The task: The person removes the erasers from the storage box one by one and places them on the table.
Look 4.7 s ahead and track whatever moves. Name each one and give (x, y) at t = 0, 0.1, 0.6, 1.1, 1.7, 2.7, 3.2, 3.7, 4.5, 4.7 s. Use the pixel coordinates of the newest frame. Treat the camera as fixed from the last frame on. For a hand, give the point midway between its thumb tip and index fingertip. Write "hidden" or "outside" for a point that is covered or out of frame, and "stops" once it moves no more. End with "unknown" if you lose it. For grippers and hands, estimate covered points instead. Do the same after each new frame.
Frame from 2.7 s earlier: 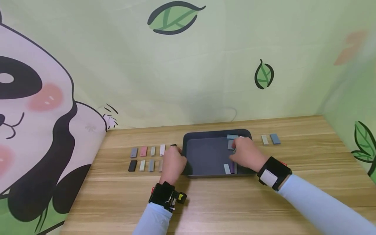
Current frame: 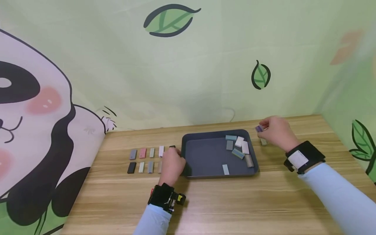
purple eraser: (259, 129) (263, 127) (281, 131) (281, 133) (281, 134) (283, 137) stops
thin pale blue eraser: (226, 170) (226, 170) (226, 170) (226, 170) (226, 170) (226, 170) (226, 170) (224, 167) (227, 164) (232, 156)
right hand: (251, 128) (256, 127) (272, 130) (272, 134) (272, 133) (223, 149) (217, 167) (219, 167) (222, 160) (226, 153)

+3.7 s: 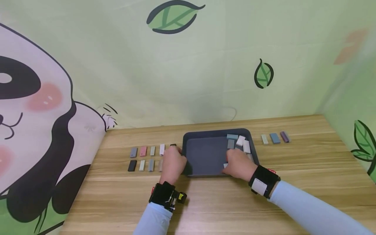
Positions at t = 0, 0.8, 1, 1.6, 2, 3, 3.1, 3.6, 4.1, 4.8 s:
thin pale blue eraser: (225, 166) (228, 163) (233, 155) (267, 128) (294, 128) (294, 132) (294, 132) (294, 134) stops
right hand: (220, 166) (223, 159) (227, 152) (258, 128) (282, 127) (282, 132) (282, 132) (282, 126) (245, 124) (227, 147)

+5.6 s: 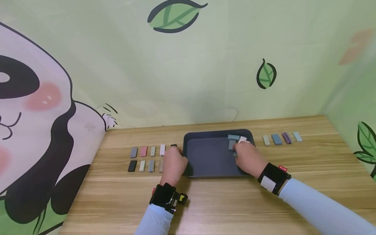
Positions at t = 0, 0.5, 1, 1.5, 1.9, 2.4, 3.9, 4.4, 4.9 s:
grey-teal eraser: (235, 154) (233, 157) (232, 159) (233, 160) (248, 144) (285, 123) (307, 131) (307, 133) (308, 136)
right hand: (229, 151) (227, 154) (225, 155) (226, 156) (238, 142) (272, 122) (295, 131) (294, 126) (255, 123)

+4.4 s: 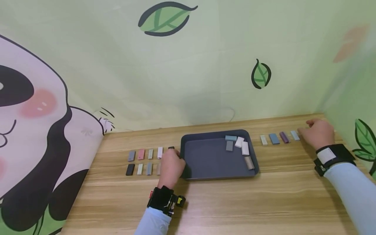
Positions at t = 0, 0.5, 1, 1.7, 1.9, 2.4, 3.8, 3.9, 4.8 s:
grey rectangular eraser: (230, 146) (230, 146) (230, 146) (226, 144) (226, 145) (224, 147) (231, 158) (237, 153) (312, 143)
right hand: (291, 125) (251, 123) (222, 137) (222, 148) (222, 146) (218, 145) (225, 155) (230, 151) (298, 141)

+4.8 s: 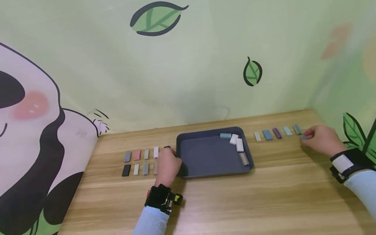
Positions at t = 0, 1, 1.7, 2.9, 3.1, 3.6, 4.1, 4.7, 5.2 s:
teal blue eraser: (226, 136) (226, 136) (226, 136) (226, 136) (223, 136) (222, 136) (221, 137) (221, 137) (237, 129)
right hand: (290, 137) (291, 137) (289, 134) (217, 135) (217, 136) (217, 137) (218, 136) (216, 136) (231, 127)

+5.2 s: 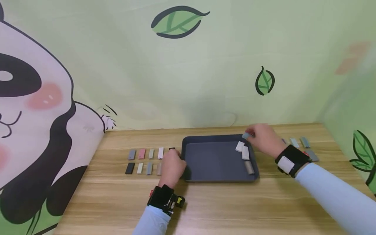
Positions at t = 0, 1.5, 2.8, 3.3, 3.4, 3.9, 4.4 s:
teal blue eraser: (246, 136) (299, 150) (302, 155) stops
right hand: (239, 134) (289, 149) (246, 137) (228, 146) (228, 147) (227, 145) (225, 148)

